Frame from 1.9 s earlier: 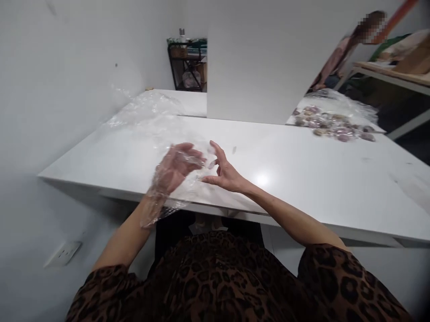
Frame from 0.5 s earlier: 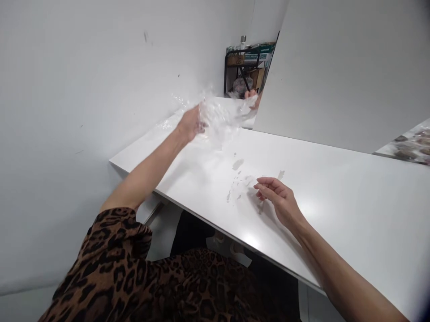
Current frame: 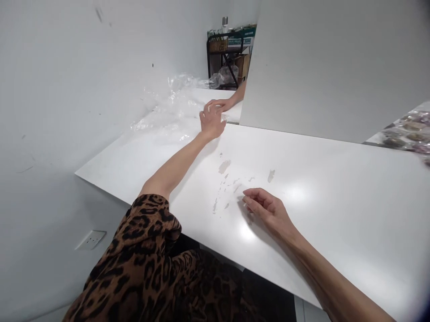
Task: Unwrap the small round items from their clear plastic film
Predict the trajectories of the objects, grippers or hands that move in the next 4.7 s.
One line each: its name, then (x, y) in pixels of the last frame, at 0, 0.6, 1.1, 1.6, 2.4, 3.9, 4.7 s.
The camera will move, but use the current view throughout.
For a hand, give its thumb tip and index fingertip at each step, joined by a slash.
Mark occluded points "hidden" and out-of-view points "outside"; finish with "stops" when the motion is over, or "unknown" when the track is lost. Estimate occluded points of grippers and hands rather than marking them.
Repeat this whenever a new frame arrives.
clear plastic film: hidden (246, 131) (261, 183) (247, 175) (261, 225) (285, 225) (253, 205)
pair of small round items: hidden (244, 133) (259, 186) (243, 174) hidden (250, 194) (237, 190)
left hand: (226, 118)/(220, 109) (238, 130)/(236, 138) (259, 175)/(255, 174) (239, 167)/(251, 167) (245, 166)/(255, 172) (229, 150)/(232, 139) (226, 182)/(228, 179)
right hand: (246, 199)/(243, 197) (258, 185)/(258, 183) (280, 176)/(282, 179) (286, 184)/(286, 168) (265, 266)/(257, 250) (374, 237)/(362, 218) (269, 156)/(281, 158)

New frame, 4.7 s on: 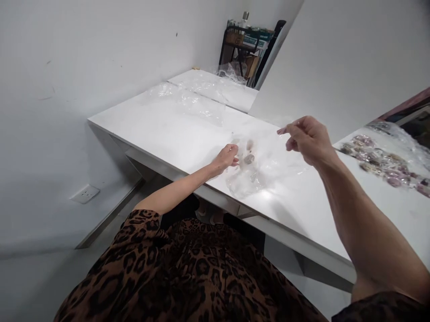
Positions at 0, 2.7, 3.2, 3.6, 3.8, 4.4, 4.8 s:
clear plastic film: (262, 161) (195, 125) (195, 123) (198, 125) (199, 127) (221, 107) (202, 37)
pair of small round items: (249, 153) (258, 153) (307, 149) (347, 146) (368, 144) hidden hidden
left hand: (240, 148)/(239, 148) (179, 114)/(182, 113) (180, 113)/(184, 115) (184, 113)/(186, 116) (182, 114)/(185, 117) (198, 85)/(210, 90) (187, 33)/(191, 43)
right hand: (282, 127)/(289, 129) (253, 141)/(261, 149) unknown

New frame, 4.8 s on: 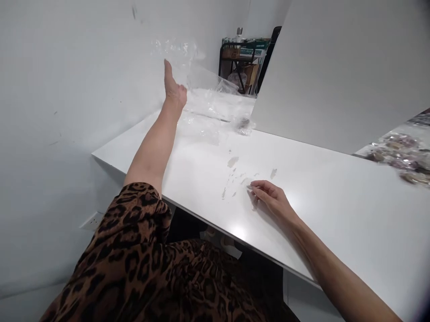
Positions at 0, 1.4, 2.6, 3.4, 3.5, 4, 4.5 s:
clear plastic film: (180, 72) (192, 121) stops
clear plastic film: (244, 125) (263, 183) (287, 189) (255, 184) (255, 184) (270, 181) (255, 146)
pair of small round items: (244, 123) (264, 178) (265, 183) (251, 183) (251, 183) (264, 192) (254, 191)
left hand: (170, 67)/(178, 74) (253, 170)/(250, 171) (255, 185)/(250, 189) (237, 165)/(229, 147) (241, 170)/(236, 151) (270, 174)/(259, 140) (268, 136)/(257, 140)
right hand: (253, 187)/(251, 186) (282, 174)/(286, 173) unknown

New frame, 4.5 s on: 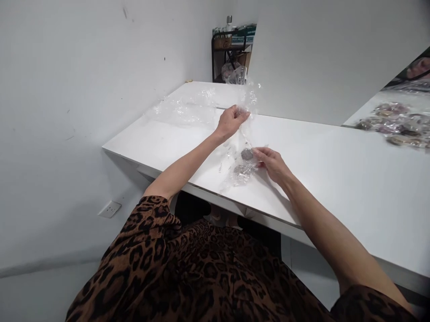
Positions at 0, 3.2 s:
right hand: (252, 149)/(255, 151) (242, 149)/(244, 144)

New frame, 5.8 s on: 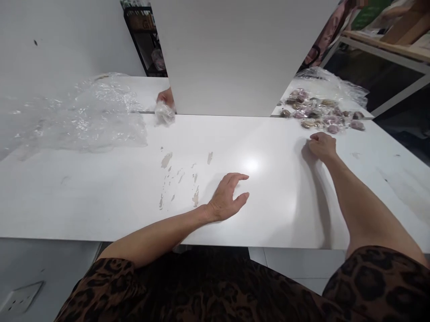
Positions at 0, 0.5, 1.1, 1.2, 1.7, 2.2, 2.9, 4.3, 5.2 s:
clear plastic film: (165, 113) (165, 113) (167, 118) (166, 119) (192, 170) (189, 176) (199, 216) (181, 224) (203, 211)
pair of small round items: hidden (165, 117) (167, 120) (167, 120) (193, 161) (192, 167) (198, 209) (190, 188) (198, 179)
left hand: (247, 195)/(249, 180) (246, 192)/(248, 179) (165, 125)/(165, 117) (165, 124)/(168, 122) (193, 155)/(194, 158) (178, 148)/(182, 152) (211, 178)/(211, 163) unknown

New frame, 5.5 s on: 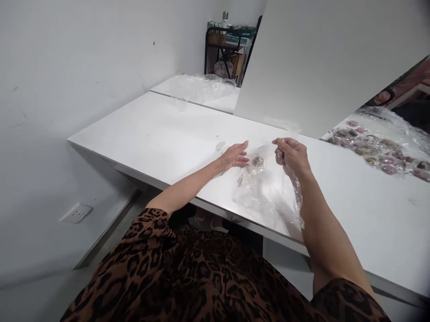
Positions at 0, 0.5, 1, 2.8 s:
clear plastic film: (269, 179) (292, 169) (297, 156) hidden
pair of small round items: (258, 164) (261, 151) (253, 159) (242, 166)
left hand: (250, 143)/(247, 147) (253, 158)/(258, 153) (245, 160)/(244, 160) (229, 114)/(238, 113)
right hand: (273, 137)/(276, 144) (280, 121)/(280, 122) (301, 116)/(296, 114) unknown

